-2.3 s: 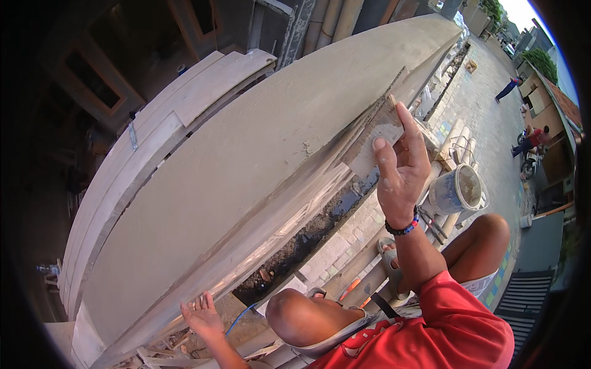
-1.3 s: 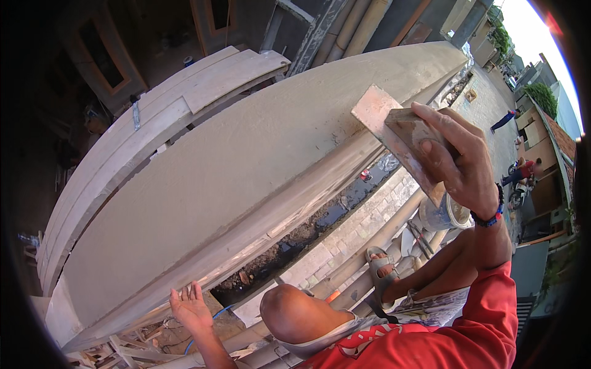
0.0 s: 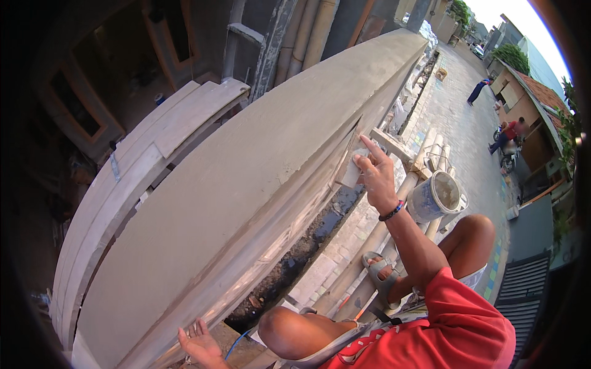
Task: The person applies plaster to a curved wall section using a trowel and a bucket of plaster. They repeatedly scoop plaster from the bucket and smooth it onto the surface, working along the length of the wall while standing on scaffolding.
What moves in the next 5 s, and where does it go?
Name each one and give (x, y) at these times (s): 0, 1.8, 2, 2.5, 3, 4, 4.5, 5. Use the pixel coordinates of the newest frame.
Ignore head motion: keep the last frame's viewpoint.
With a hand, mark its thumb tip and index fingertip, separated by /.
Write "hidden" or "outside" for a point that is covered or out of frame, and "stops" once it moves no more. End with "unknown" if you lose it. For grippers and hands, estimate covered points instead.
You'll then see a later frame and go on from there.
wooden plastering float (trowel): (351, 157) (399, 120) (366, 140) (366, 164) (369, 158) (387, 144) (348, 138) (364, 175)
left hand: (177, 328)/(180, 325) (184, 332)/(181, 327) (192, 331)/(184, 329) (195, 328)/(187, 328) (180, 333)/(181, 324) stops
right hand: (364, 151)/(367, 134) (409, 107)/(407, 95) (371, 137)/(374, 123) (374, 155)/(377, 138) (376, 151)/(386, 125) (404, 139)/(384, 107) (359, 127)/(341, 121) (373, 176)/(385, 140)

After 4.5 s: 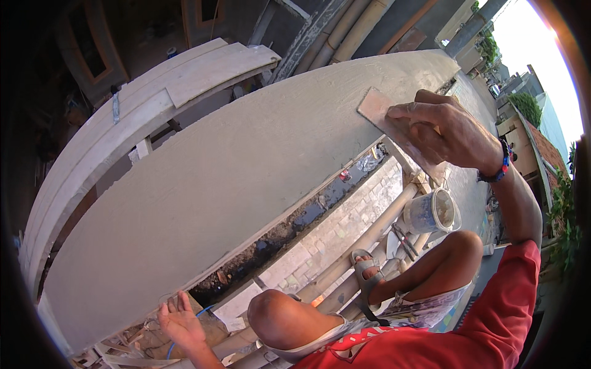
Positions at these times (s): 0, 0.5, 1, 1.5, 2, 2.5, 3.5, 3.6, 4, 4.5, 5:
wooden plastering float (trowel): (402, 132) (407, 170) (352, 204) (422, 184) (387, 138) (410, 168) (386, 146) (371, 142) (371, 139) (353, 166) (365, 155)
left hand: (160, 304)/(162, 295) (161, 304)/(160, 292) (159, 305)/(158, 293) (160, 306)/(159, 296) (158, 304)/(159, 292) (159, 303)/(159, 295) (152, 301)/(152, 292) (153, 299)/(152, 291) (148, 296)/(149, 289) (139, 293)/(145, 287) (137, 293)/(143, 298)
right hand: (417, 125)/(399, 114) (417, 173)/(433, 144) (360, 213)/(368, 184) (435, 186)/(426, 157) (406, 131)/(386, 125) (422, 171)/(431, 137) (390, 157)/(404, 124) (374, 159)/(390, 126) (373, 155)/(385, 124) (352, 183)/(362, 152) (367, 167)/(373, 141)

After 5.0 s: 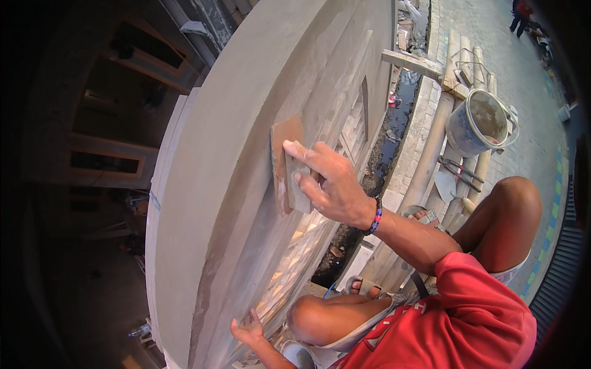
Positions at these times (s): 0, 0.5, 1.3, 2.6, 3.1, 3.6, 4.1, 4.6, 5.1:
wooden plastering float (trowel): (291, 168) (300, 186) (494, 118) (502, 113) (362, 65) (412, 124) (337, 60) (342, 80) (384, 54)
left hand: (230, 320)/(242, 318) (228, 320)/(240, 316) (229, 313)/(235, 310) (235, 309)/(238, 307) (232, 311)/(242, 302) (229, 316)/(239, 307) (231, 316)/(241, 307) (235, 314)/(242, 309) (240, 309)/(241, 308)
right hand: (305, 175)/(290, 145) (320, 188)/(303, 163) (498, 111)/(493, 103) (515, 109)/(509, 99) (382, 64)/(376, 47) (430, 122)/(411, 108) (357, 88)/(350, 48) (358, 104)/(350, 65) (409, 64)/(400, 27)

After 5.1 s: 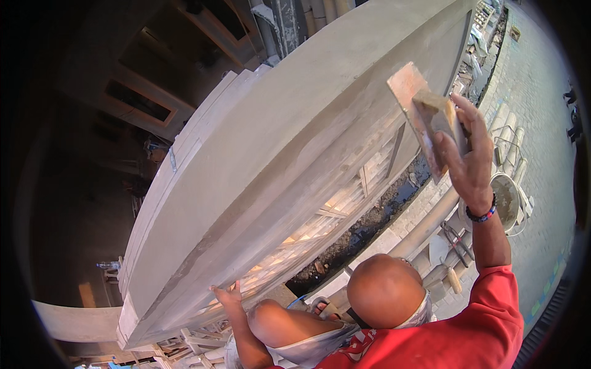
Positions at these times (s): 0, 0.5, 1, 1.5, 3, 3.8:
wooden plastering float (trowel): (425, 118) (352, 114) (410, 102) (345, 157) (273, 231) (285, 219)
right hand: (444, 135)/(449, 98) (373, 108)/(355, 73) (415, 114)/(428, 78) (353, 182)/(352, 143) (292, 247)/(268, 228) (301, 236)/(287, 216)

